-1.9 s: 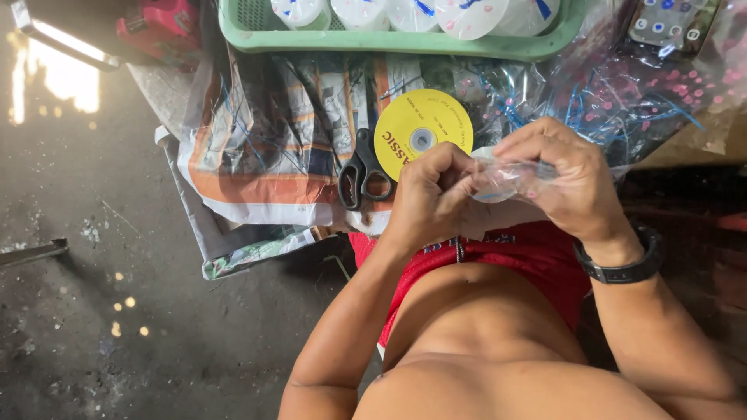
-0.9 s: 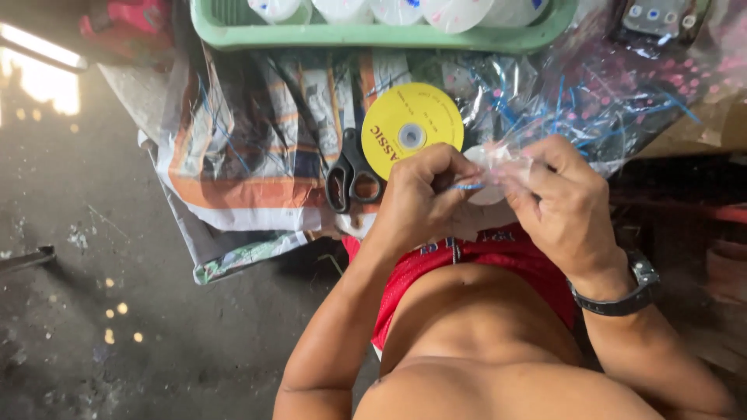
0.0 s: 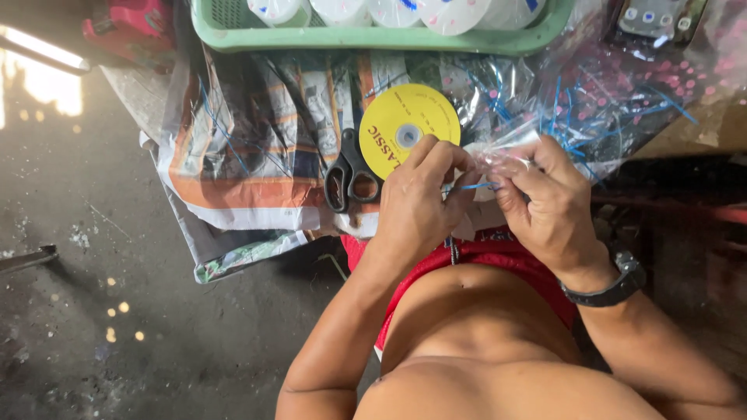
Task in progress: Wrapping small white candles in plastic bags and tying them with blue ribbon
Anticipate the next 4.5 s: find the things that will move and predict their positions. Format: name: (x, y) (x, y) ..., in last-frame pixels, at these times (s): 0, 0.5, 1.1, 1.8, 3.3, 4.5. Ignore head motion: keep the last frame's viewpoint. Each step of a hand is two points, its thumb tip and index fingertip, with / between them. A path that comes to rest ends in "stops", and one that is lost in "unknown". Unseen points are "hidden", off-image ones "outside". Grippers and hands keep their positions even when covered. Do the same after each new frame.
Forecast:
white candle in clear pink-dotted plastic bag: (483, 173) (490, 176) (491, 173) (501, 218) (509, 197) (499, 138)
left hand: (476, 175)/(468, 166) (475, 175)/(471, 166) (475, 188)/(478, 167) (477, 186)/(452, 195) (485, 167)/(467, 174) (538, 197)/(522, 201)
right hand: (493, 172)/(493, 169) (496, 172)/(498, 170) (494, 158)/(503, 162) (507, 195)/(501, 188) (536, 189)/(526, 180) (559, 122)/(549, 132)

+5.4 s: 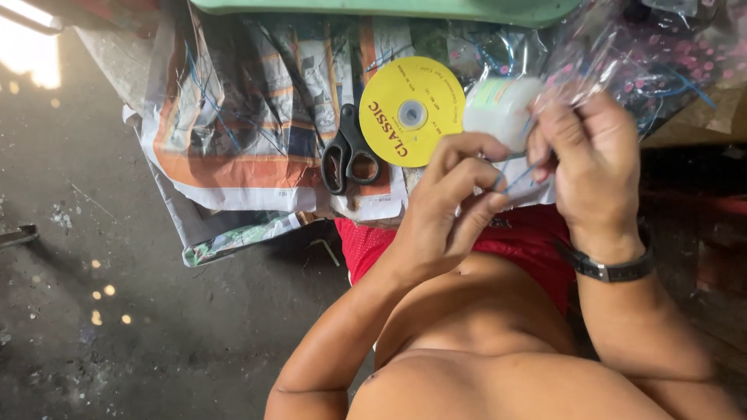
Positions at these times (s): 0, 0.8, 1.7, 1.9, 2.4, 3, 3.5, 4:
white candle in clear pink-dotted plastic bag: (504, 112) (488, 154) (488, 153) (491, 156) (491, 164) (503, 157) (502, 152) (505, 151)
thin light-blue tie string: (517, 178) (483, 168) (488, 164) (460, 143) (502, 181) (505, 159) (506, 142) (509, 173)
left hand: (501, 192)/(500, 191) (484, 203)/(482, 201) (482, 157)/(486, 144) (480, 150)/(474, 148) (500, 136)/(503, 135) (496, 145)/(493, 153) (501, 148)/(488, 148) (494, 112)/(471, 119)
right hand: (548, 103)/(534, 115) (529, 143)/(553, 131) (489, 145)/(486, 143) (508, 148)/(505, 144) (504, 138)/(506, 132) (521, 153)/(517, 136) (526, 158)/(529, 156) (523, 211)/(533, 223)

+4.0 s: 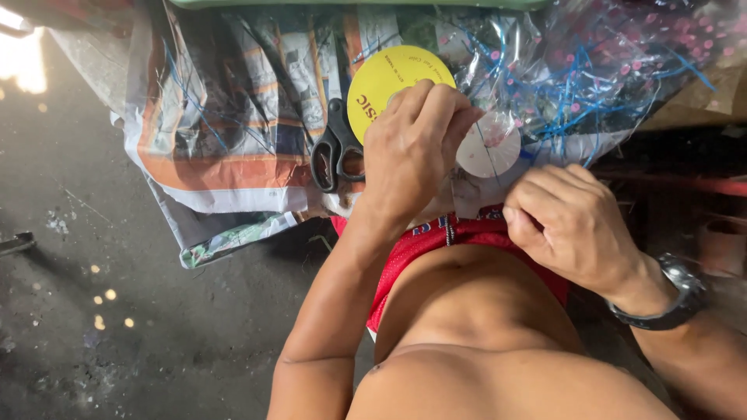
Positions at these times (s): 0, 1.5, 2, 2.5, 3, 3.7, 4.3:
white candle in clear pink-dotted plastic bag: (488, 145) (488, 145) (496, 162) (502, 157) (504, 152) (496, 143) (496, 143)
thin light-blue tie string: (495, 169) (513, 197) (509, 129) hidden hidden (529, 153) (509, 157)
left hand: (477, 108)/(454, 116) (481, 118)/(478, 121) (511, 136)/(515, 130) (503, 144)/(498, 152) (514, 140)/(509, 157) (453, 103)/(433, 119) (349, 171)/(320, 127)
right hand: (510, 208)/(522, 219) (509, 172)/(501, 174) (521, 147)/(523, 145) (538, 150)/(533, 143) (512, 154)/(530, 143) (569, 171)/(570, 178) (542, 156)/(541, 154)

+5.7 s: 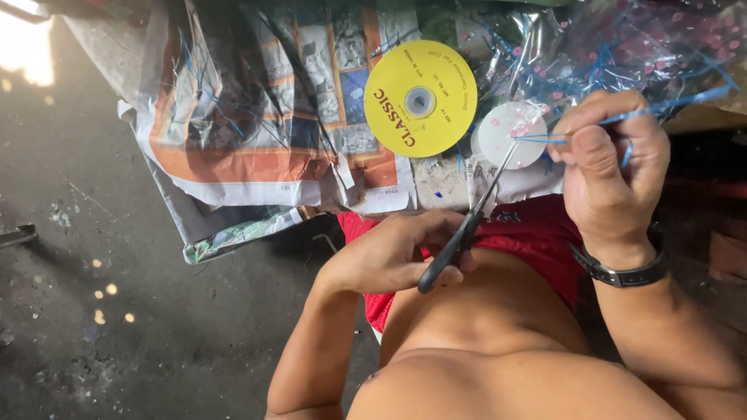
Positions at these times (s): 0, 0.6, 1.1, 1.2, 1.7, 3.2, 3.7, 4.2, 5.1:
white candle in clear pink-dotted plastic bag: (512, 135) (512, 135) (512, 135) (512, 135) (493, 192) (475, 129) (475, 129) (488, 126) (498, 129)
black-handled scissors: (467, 229) (472, 224) (318, 121) (334, 115) (322, 120) stops
yellow CLASSIC ribbon spool: (419, 100) (419, 100) (419, 100) (419, 100) (407, 85) hidden hidden (286, 265) (286, 265)
royal blue satin ribbon: hidden hidden hidden hidden (480, 132) (352, 149) (398, 260) (387, 227) (375, 193)
left hand: (458, 280)/(473, 238) (461, 266)/(464, 250) (321, 167)/(306, 126) (352, 145)/(339, 115) (459, 132)/(459, 118) outside/(259, 15) (165, 370)/(201, 356) (472, 83)/(472, 85) (525, 163)/(529, 148)
right hand: (583, 132)/(570, 134) (619, 128)/(608, 133) (534, 174)/(604, 77) (499, 177)/(591, 65) (483, 236)/(536, 151) (388, 235)/(378, 225) (437, 275)/(419, 229) (547, 96)/(529, 59) (525, 166)/(539, 155)

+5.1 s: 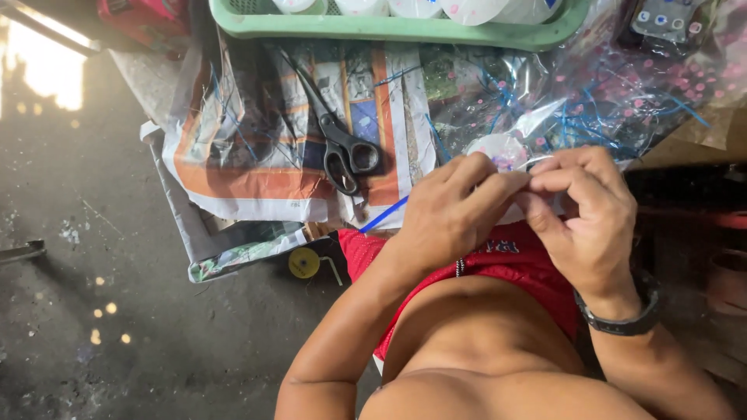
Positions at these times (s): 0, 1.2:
white candle in clear pink-dotted plastic bag: (497, 161) (494, 178)
left hand: (522, 191)/(524, 178) (497, 151)/(493, 149)
right hand: (522, 194)/(535, 184) (511, 162)/(509, 156)

